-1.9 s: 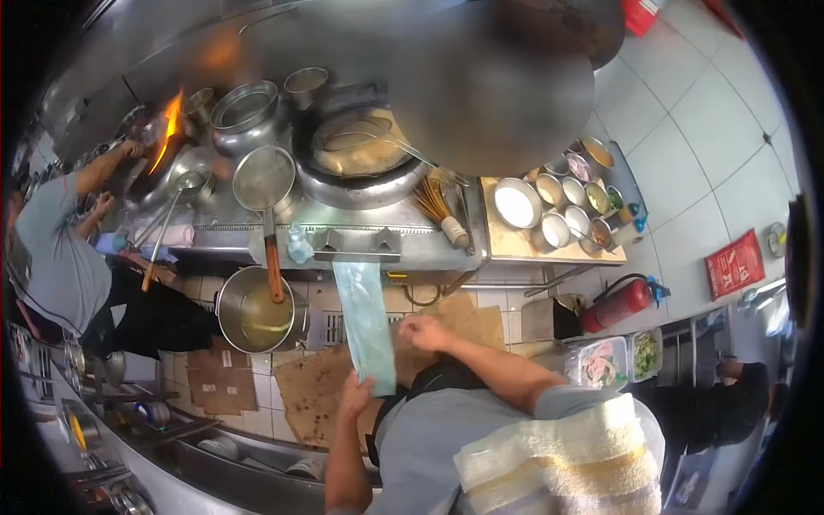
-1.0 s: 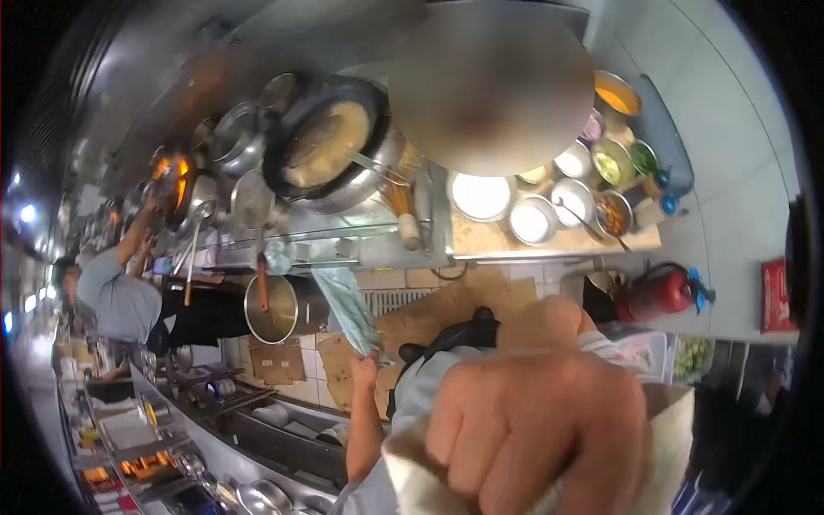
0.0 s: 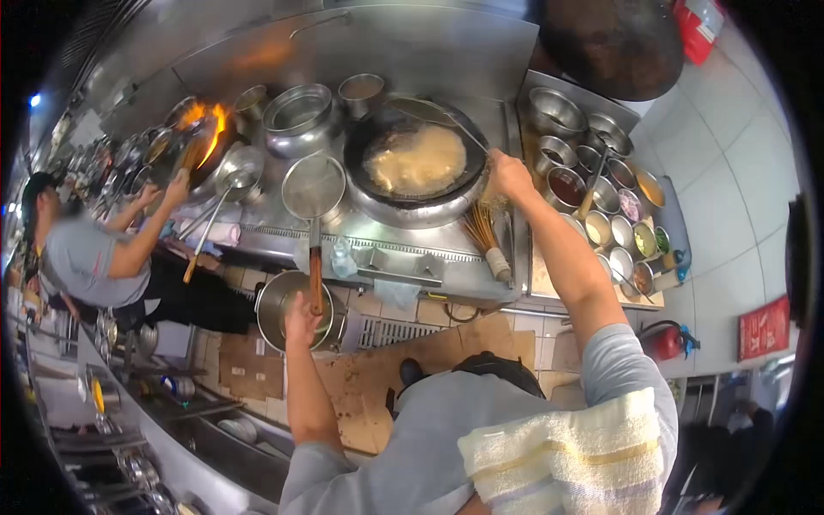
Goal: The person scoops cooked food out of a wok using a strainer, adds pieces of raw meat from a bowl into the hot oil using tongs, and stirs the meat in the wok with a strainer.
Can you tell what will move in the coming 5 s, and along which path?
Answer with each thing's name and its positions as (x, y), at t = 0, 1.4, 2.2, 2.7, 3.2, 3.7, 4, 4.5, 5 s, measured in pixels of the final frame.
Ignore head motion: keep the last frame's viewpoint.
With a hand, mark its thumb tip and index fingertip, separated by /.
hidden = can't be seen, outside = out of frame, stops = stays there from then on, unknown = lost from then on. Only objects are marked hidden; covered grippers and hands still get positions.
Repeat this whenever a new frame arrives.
mesh strainer with metal handle: (422, 112) (437, 143) (427, 91) (419, 100) (402, 133) (418, 129) (453, 118) (414, 134) (442, 103)
mesh strainer with wooden handle: (314, 187) (338, 145) (416, 152) (406, 149) (391, 146) (372, 143) (364, 135) (368, 134) (309, 141)
batch of meat pieces: (417, 161) (426, 140) (425, 156) (416, 148) (409, 156) (394, 151) (381, 144) (428, 156) (421, 153)
left hand: (300, 294)/(304, 296) (398, 266)/(383, 268) (465, 210)/(459, 221) (455, 218)/(450, 227) (445, 216)/(441, 222) (428, 219)/(423, 221) (412, 218)/(411, 226) (405, 212)/(404, 219) (344, 237)/(337, 239)
right hand: (498, 169)/(493, 153) (509, 197)/(509, 195) (542, 222)/(534, 198) (527, 226)/(519, 203) (505, 225)/(498, 210) (507, 222)/(500, 205) (533, 209)/(527, 190) (497, 204)/(490, 189) (515, 185)/(509, 171)

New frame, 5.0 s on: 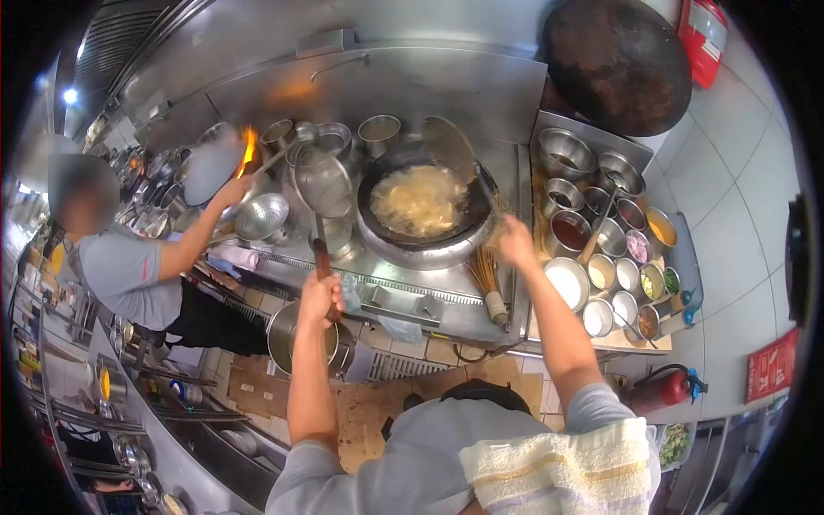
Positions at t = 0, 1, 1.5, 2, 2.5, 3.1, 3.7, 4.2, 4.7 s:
mesh strainer with metal handle: (449, 148) (418, 208) (434, 187) (428, 171) (517, 184) (384, 203) (399, 200) (379, 183) (502, 185)
mesh strainer with wooden handle: (322, 182) (326, 225) stops
batch of meat pieces: (418, 200) (401, 209) (422, 197) stops
left hand: (339, 275)/(332, 276) (311, 323)/(322, 328) (362, 440)/(368, 447) (355, 440)/(355, 442) (360, 446)/(360, 444) (358, 450)/(361, 450) (356, 461)/(359, 461) (379, 453)/(380, 451) (406, 363)/(405, 351)
right hand: (508, 231)/(504, 217) (486, 257)/(484, 257) (498, 253)/(497, 244) (501, 259)/(497, 248) (550, 275)/(553, 262) (457, 282)/(457, 269) (462, 263)/(458, 261) (450, 256)/(446, 252) (554, 269)/(555, 254)

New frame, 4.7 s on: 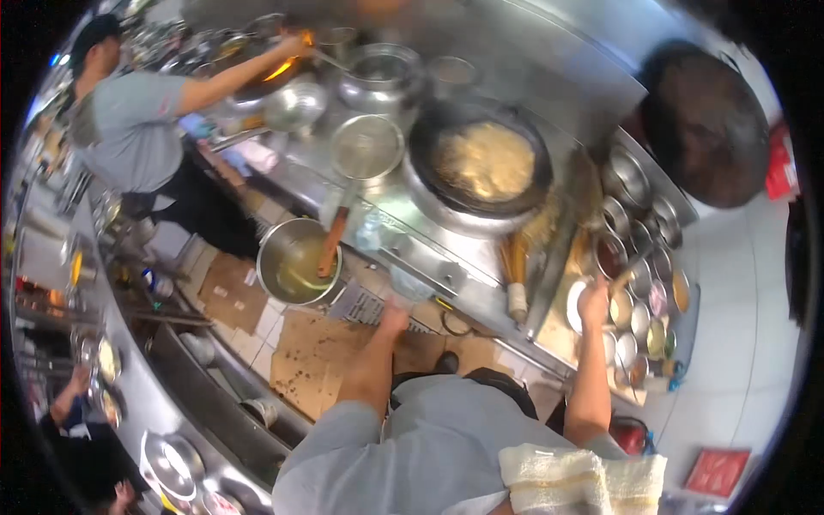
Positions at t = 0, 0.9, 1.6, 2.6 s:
mesh strainer with metal handle: (583, 188) (478, 128) (473, 124) (518, 213)
long light blue cloth: (408, 286) (376, 312) (355, 326) (416, 340)
left hand: (403, 322)/(404, 309) (339, 357)/(336, 353) (332, 357)/(334, 351) (441, 380)/(434, 380)
right hand: (593, 291)/(598, 277) (528, 233)/(530, 216) (528, 214)/(532, 194) (428, 351)/(431, 359)

